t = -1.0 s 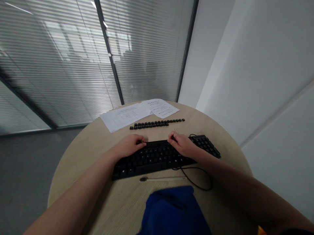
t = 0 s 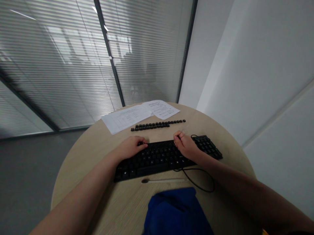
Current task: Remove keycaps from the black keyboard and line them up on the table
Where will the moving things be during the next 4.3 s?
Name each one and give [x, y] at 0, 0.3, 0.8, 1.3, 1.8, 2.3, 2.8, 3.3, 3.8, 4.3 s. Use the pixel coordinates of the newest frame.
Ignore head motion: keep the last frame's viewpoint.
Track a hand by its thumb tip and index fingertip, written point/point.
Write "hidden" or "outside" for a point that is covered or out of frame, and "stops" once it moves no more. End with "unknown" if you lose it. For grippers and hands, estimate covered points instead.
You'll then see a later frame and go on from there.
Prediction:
wire keycap puller: [179, 137] [180, 135] [172, 141] [164, 147] [161, 144] [167, 146] [173, 148] hidden hidden hidden
black keycap: hidden [174, 139] [165, 141] [159, 143] [156, 141] [158, 140] [162, 144] [176, 131] [171, 125] [169, 125]
left hand: [147, 145]/[147, 146] [146, 145]/[146, 147] [155, 139]/[155, 141] [160, 145]/[156, 148] [155, 142]/[152, 144] [157, 141]/[154, 143] [162, 147]/[159, 149] [151, 145]/[152, 145] [148, 146]/[150, 145] [148, 146]/[150, 142]
right hand: [174, 138]/[174, 140] [181, 130]/[180, 134] [172, 143]/[172, 143] [164, 160]/[166, 158] [164, 154]/[164, 152] [177, 138]/[171, 136] [166, 148]/[164, 145] [177, 134]/[177, 131] [173, 128]/[172, 125] [172, 126]/[171, 125]

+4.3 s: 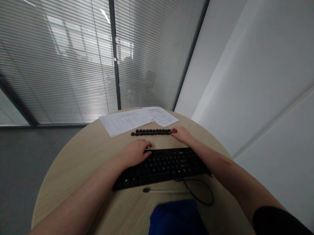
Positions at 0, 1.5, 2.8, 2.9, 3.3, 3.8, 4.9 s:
wire keycap puller: hidden [184, 142] [182, 144] [182, 144] [183, 144] [184, 143] [172, 152]
black keycap: hidden hidden hidden hidden hidden [178, 145] [168, 148]
left hand: [150, 152]/[152, 148] [154, 148]/[150, 151] [156, 151]/[149, 153] [156, 151]/[148, 153] [156, 151]/[149, 153] [155, 151]/[149, 153] [166, 149]/[165, 151]
right hand: [172, 134]/[171, 133] [185, 135]/[182, 140] [179, 146]/[179, 149] [178, 146]/[178, 149] [179, 146]/[179, 148] [186, 140]/[184, 143] [174, 161]/[175, 160]

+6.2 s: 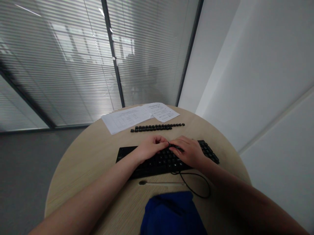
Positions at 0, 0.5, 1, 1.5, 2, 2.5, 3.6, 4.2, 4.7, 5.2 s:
black keycap: [169, 144] [177, 137] [175, 128] stops
left hand: [169, 144]/[168, 148] [161, 142]/[161, 141] [152, 144]/[149, 145] [153, 144]/[150, 145] [153, 144]/[150, 145] [153, 144]/[150, 145] [156, 144]/[150, 147] stops
right hand: [171, 149]/[170, 144] [179, 140]/[177, 138] [176, 130]/[175, 128] [175, 129]/[173, 127] [175, 129]/[173, 127] [177, 123]/[176, 122] [189, 128]/[187, 134] [187, 131]/[185, 138] [185, 133]/[184, 141] [185, 133]/[184, 141]

